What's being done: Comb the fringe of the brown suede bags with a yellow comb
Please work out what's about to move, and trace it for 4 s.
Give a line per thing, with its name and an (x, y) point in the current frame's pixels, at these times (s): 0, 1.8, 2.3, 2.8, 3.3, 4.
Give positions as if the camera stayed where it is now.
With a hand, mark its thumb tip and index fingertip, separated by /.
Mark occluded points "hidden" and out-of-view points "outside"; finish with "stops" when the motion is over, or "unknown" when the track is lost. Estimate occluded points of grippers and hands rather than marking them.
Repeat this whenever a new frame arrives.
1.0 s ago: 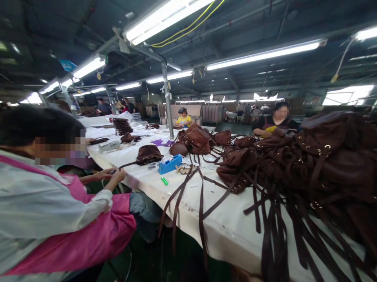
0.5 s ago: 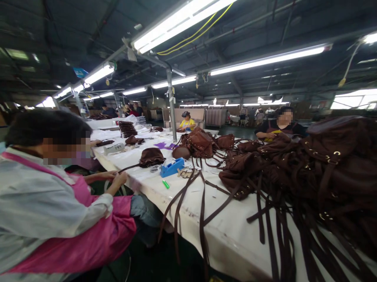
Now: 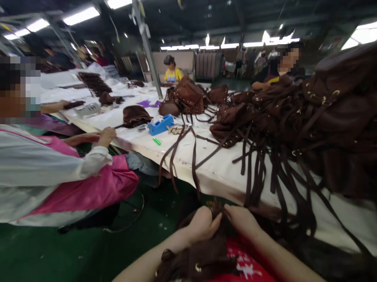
yellow wide-tooth comb: (214, 206) (225, 192) (213, 202) (216, 196) (214, 200) (217, 202)
brown suede fringed bag: (197, 255) (203, 216) (193, 253) (194, 251) (193, 260) (189, 244)
left hand: (223, 215)/(221, 222) (213, 205)/(213, 215) (212, 206)/(214, 215) (212, 206)/(212, 217) (218, 220)/(217, 225) (198, 197)/(202, 205)
right hand: (227, 210)/(227, 214) (233, 200)/(231, 204) (223, 212)/(222, 215) (227, 202)/(227, 204) (222, 201)/(224, 202) (216, 225)/(215, 215)

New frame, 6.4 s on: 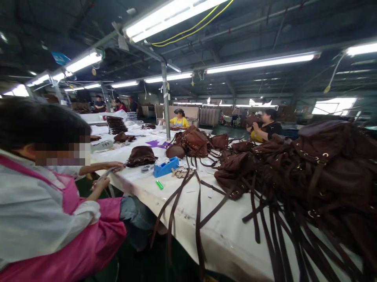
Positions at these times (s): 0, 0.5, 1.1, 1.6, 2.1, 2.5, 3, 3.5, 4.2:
yellow wide-tooth comb: hidden hidden outside outside outside outside outside (220, 268) outside

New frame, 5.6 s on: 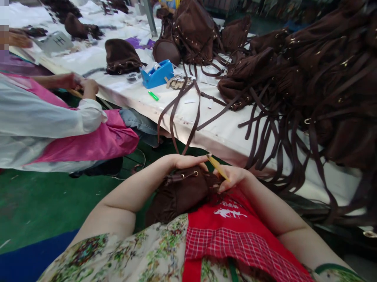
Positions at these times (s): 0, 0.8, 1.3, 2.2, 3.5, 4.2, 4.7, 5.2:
yellow wide-tooth comb: (217, 166) (211, 152) (212, 148) (212, 167) (215, 158) (202, 171) (218, 159) (188, 176)
brown suede fringed bag: (181, 193) (190, 197) (183, 194) (185, 197) (183, 195) (182, 197) (176, 196) (174, 200)
left hand: (203, 154)/(202, 154) (214, 191)/(214, 193) (201, 176)/(202, 184) (209, 178)/(201, 184) (204, 174)/(199, 182) (203, 176)/(197, 183) (185, 163)/(184, 169) (179, 162)/(179, 167)
right hand: (221, 194)/(217, 191) (218, 169)/(216, 164) (212, 159)/(210, 157) (215, 168)/(218, 173) (221, 165)/(221, 170) (210, 174)/(212, 175) (214, 173)/(215, 169) (194, 190)/(192, 182)

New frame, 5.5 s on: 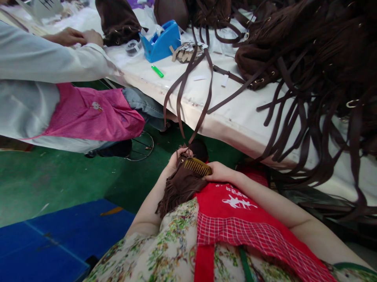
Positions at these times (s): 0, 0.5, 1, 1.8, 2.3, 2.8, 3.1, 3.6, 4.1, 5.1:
yellow wide-tooth comb: (198, 167) (201, 170) (213, 159) (217, 138) (222, 141) (214, 163) (209, 162) (211, 161) (213, 161) (217, 162)
brown suede fringed bag: (181, 186) (183, 183) (190, 184) (197, 187) (189, 188) (188, 186) (188, 187) (190, 184) (192, 178) (189, 181)
left hand: (187, 149)/(186, 154) (178, 148)/(178, 143) (208, 162)/(209, 164) (224, 174)/(227, 184) (217, 177)/(218, 184) (218, 170)/(214, 176) (217, 170)/(213, 175) (222, 167)/(215, 183) (225, 178)/(224, 183) (223, 170)/(217, 181)
right hand: (205, 180)/(203, 177) (208, 186)/(206, 183) (219, 178)/(216, 176) (216, 152)/(214, 148) (221, 156)/(224, 152) (224, 164)/(226, 170) (219, 166)/(223, 170) (220, 166)/(223, 167) (232, 165)/(234, 170) (227, 165)/(231, 167)

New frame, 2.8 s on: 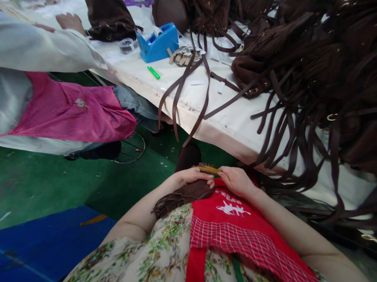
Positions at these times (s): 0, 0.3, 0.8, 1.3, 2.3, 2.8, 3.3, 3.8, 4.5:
yellow wide-tooth comb: (209, 170) (205, 168) (207, 167) (208, 167) (212, 167) (218, 166) (213, 169) (214, 166) (226, 173)
brown suede fringed bag: (183, 195) (183, 195) (185, 192) (187, 186) (184, 188) (184, 187) (184, 185) (185, 184) (185, 181)
left hand: (214, 178)/(209, 184) (213, 177)/(208, 182) (218, 175)/(210, 191) (221, 186)/(220, 190) (219, 177)/(213, 189) unknown
right hand: (219, 171)/(221, 176) (215, 173)/(218, 177) (216, 172)/(218, 173) (226, 171)/(228, 175) (222, 171)/(225, 173) (228, 171)/(228, 176) (222, 173)/(225, 177) (220, 169)/(224, 174) (230, 172)/(233, 179)

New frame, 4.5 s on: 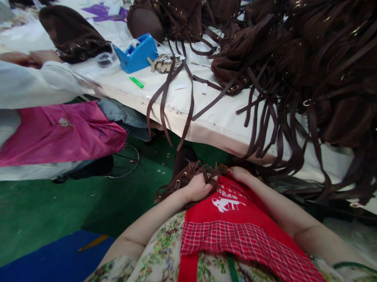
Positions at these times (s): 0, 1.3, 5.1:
yellow wide-tooth comb: (223, 168) (220, 157) hidden
brown suede fringed bag: (183, 183) (186, 185) (167, 13)
brown suede fringed bag: (242, 42) (242, 42) (260, 33)
left hand: (217, 178)/(213, 188) (215, 175)/(214, 181) (247, 46)/(245, 45)

